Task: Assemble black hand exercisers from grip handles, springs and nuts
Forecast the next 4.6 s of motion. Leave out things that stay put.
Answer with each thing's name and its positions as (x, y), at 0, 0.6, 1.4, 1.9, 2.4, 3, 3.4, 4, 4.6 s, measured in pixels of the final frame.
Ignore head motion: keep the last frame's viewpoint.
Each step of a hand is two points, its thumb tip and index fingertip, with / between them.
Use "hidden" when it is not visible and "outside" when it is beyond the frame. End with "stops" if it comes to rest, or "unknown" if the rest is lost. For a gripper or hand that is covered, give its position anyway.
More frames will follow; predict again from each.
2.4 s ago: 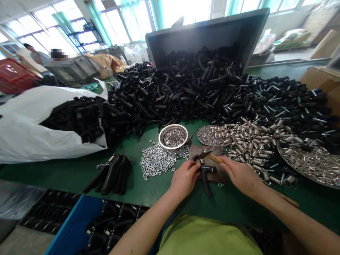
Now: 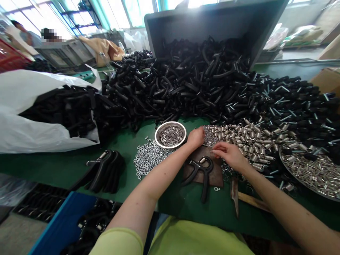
wooden-handled hammer: (255, 203) (255, 203) (257, 204) (260, 198) (238, 168) (232, 169) (240, 168) (240, 180) (226, 186)
left hand: (204, 135)/(205, 134) (203, 147)/(200, 148) (203, 165)/(201, 165) (206, 172)/(203, 169) (207, 171)/(202, 168) (207, 172)/(202, 167) (208, 172)/(202, 167) (207, 174)/(202, 167) (196, 180)/(194, 178)
right hand: (213, 151)/(212, 150) (207, 158)/(207, 159) (257, 201)/(254, 191) (260, 202)/(255, 195) (237, 173)/(229, 160) (233, 170)/(226, 159) (243, 172)/(236, 159) (242, 182)/(233, 168) (235, 193)/(222, 176)

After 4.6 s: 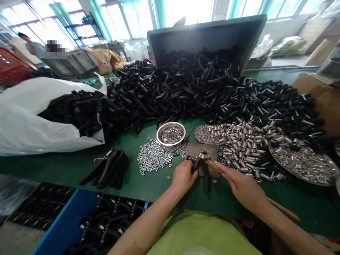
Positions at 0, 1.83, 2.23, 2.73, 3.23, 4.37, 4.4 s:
black hand exerciser: (201, 168) (100, 167) hidden hidden hidden hidden hidden
stack of black hand exercisers: (110, 168) (110, 168) (105, 168) (95, 169) (101, 169) outside outside
left hand: (196, 172)/(194, 170) (89, 166)/(89, 168) (86, 156)/(95, 171) (97, 189)/(102, 176) (109, 186)/(110, 172) outside outside
right hand: (230, 177)/(218, 163) (170, 175)/(168, 165) (101, 153)/(115, 152) (86, 184)/(92, 153) (88, 186)/(101, 155) (110, 228)/(92, 219) (110, 228)/(91, 219)

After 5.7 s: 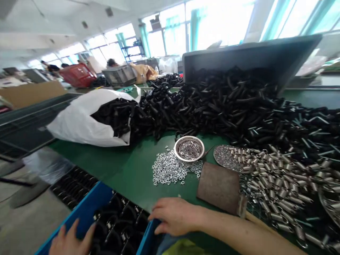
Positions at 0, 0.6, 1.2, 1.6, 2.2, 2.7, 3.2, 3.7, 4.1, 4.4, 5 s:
black grip handle: hidden hidden (219, 134) (156, 175) (169, 179) (188, 210) (202, 209) (217, 205) (213, 200) (215, 204) (224, 208)
steel coil spring: hidden hidden hidden hidden (265, 190) (214, 218) (227, 207) (227, 198) (221, 189) (223, 186) (235, 199)
right hand: (154, 236)/(147, 221) (266, 187)/(258, 189) (261, 183)/(260, 183) (280, 188)/(281, 187) (267, 191)/(264, 187) (209, 222)/(207, 217) (224, 211)/(222, 202) (226, 202)/(221, 195) (247, 184)/(247, 187) (238, 192)/(235, 193) (252, 209)/(245, 200)

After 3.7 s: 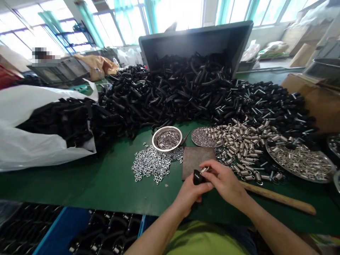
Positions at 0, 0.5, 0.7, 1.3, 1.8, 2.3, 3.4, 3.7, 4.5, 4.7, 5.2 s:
black grip handle: (198, 179) (194, 176) (196, 179) (204, 179) (196, 181) (199, 183) (192, 164) (196, 168) (197, 170) stops
steel coil spring: (205, 170) (199, 165) (201, 161) (211, 168) (192, 161) (194, 160) (191, 150) (195, 154) (202, 162) stops
adjustment screw with black knob: hidden hidden hidden hidden (263, 162) (204, 172) (200, 166) hidden hidden hidden hidden
left hand: (212, 184)/(206, 181) (200, 172)/(199, 177) (196, 163)/(204, 174) (207, 169)/(208, 179) (193, 162)/(198, 169) (194, 165)/(197, 170) (195, 164)/(184, 160) (203, 178)/(193, 164) (204, 180)/(196, 164) stops
right hand: (204, 173)/(199, 169) (220, 155)/(220, 157) (213, 162)/(210, 164) (224, 171)/(218, 166) (260, 163)/(255, 160) (205, 173)/(201, 171) (200, 159)/(197, 164) (185, 145)/(184, 147) (184, 143)/(182, 145) (200, 158)/(197, 160) (199, 166)/(197, 167)

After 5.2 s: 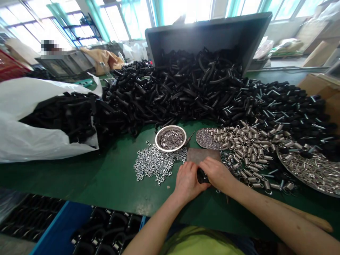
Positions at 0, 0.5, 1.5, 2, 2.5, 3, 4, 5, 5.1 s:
wooden-handled hammer: (266, 198) (266, 198) (266, 198) (266, 198) (266, 198) (249, 185) (248, 189) (255, 193) (256, 193)
black grip handle: (201, 176) (203, 176) (191, 173) (193, 174) (198, 174) (198, 172) (192, 167) (209, 181) (209, 181)
steel coil spring: (208, 165) (209, 165) (196, 153) (199, 155) (206, 165) (206, 165) (202, 159) (206, 157) (207, 157)
left hand: (208, 185)/(200, 170) (210, 185)/(206, 164) (186, 156)/(194, 161) (195, 163)/(198, 159) (206, 185)/(201, 164) (206, 184)/(198, 167) (204, 173)/(194, 163) (140, 124)/(140, 124) (142, 123)/(140, 123)
right hand: (204, 170)/(201, 172) (210, 139)/(209, 140) (208, 158)/(207, 157) (206, 163)/(203, 164) (215, 170)/(213, 168) (252, 191)/(246, 181) (254, 199)/(248, 183) (211, 166)/(206, 167) (210, 166)/(207, 167)

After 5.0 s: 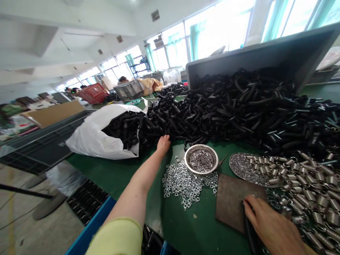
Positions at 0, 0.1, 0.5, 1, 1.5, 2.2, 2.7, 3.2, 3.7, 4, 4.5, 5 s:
black grip handle: (250, 228) (250, 229) (251, 224) outside (251, 254) (246, 253) (244, 238) (243, 229) stops
steel coil spring: (248, 193) (248, 193) (251, 193) (260, 208) (248, 204) (241, 207) (237, 198) (237, 198) (236, 197) (236, 197) (236, 197) hidden
adjustment screw with black knob: hidden hidden hidden outside (283, 237) hidden hidden hidden (256, 216) (256, 216) hidden hidden
black hooked grip handle: hidden hidden (175, 150) (228, 214) (226, 220) (224, 215) (228, 203) (222, 215) (222, 215) (222, 215) (222, 215) (223, 221)
left hand: (173, 140)/(173, 139) (175, 139)/(173, 139) (178, 144)/(178, 147) (270, 250)/(235, 200) (259, 236)/(235, 193) (250, 246)/(229, 196) (241, 211)/(232, 185) (200, 164)/(199, 163) (202, 166)/(202, 165) (203, 161)/(201, 161) (222, 188)/(221, 190) (236, 204)/(233, 204)
right hand: (254, 208)/(246, 206) (252, 207)/(246, 206) (254, 202)/(247, 199) (271, 233)/(260, 228) (271, 233)/(263, 225) (236, 213)/(240, 218) (236, 198)/(243, 204) (201, 163)/(203, 159) (224, 163)/(220, 164) (243, 189)/(237, 187) (238, 193)/(233, 194) (230, 191)/(228, 187)

